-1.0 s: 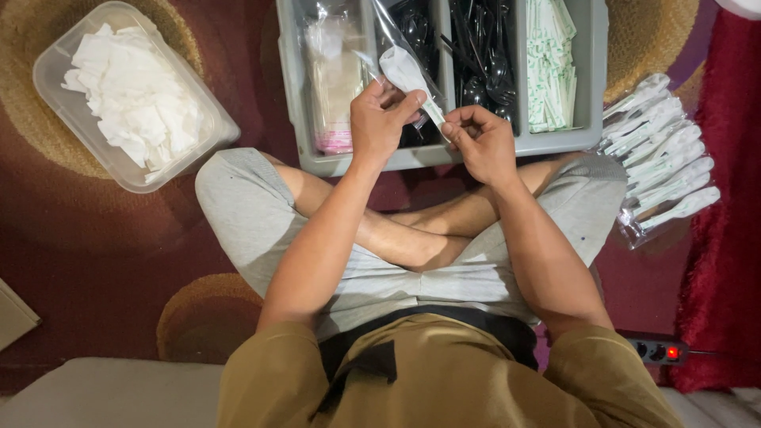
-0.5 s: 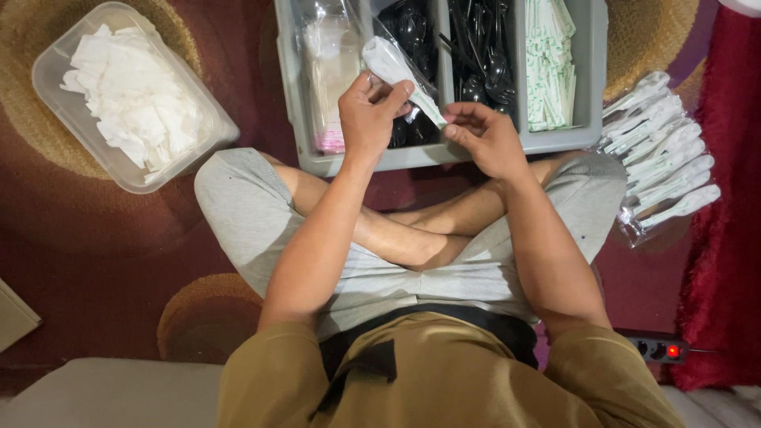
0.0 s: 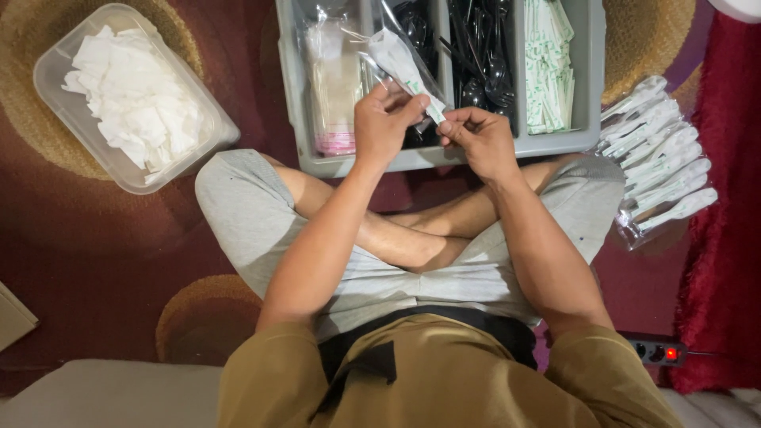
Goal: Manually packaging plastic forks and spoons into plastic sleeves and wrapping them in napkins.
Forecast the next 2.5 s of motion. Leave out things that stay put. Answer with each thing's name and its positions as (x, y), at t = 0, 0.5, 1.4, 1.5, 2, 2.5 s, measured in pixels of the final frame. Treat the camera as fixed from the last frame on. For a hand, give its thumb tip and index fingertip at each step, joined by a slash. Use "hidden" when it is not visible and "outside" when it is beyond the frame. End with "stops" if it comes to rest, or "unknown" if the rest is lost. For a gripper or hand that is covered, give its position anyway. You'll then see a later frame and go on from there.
clear plastic sleeve with napkin-wrapped cutlery: (404, 71) (409, 61) (405, 61) (399, 59) (454, 108) (544, 74)
left hand: (426, 97)/(415, 95) (439, 109)/(428, 100) (436, 118)/(425, 120) (431, 115)/(420, 114) (446, 159)/(441, 150) (451, 184)/(448, 182)
right hand: (440, 123)/(441, 120) (439, 121)/(460, 107) (428, 127)/(438, 116) (433, 130)/(442, 130) (475, 115)/(454, 95) (569, 78)/(568, 54)

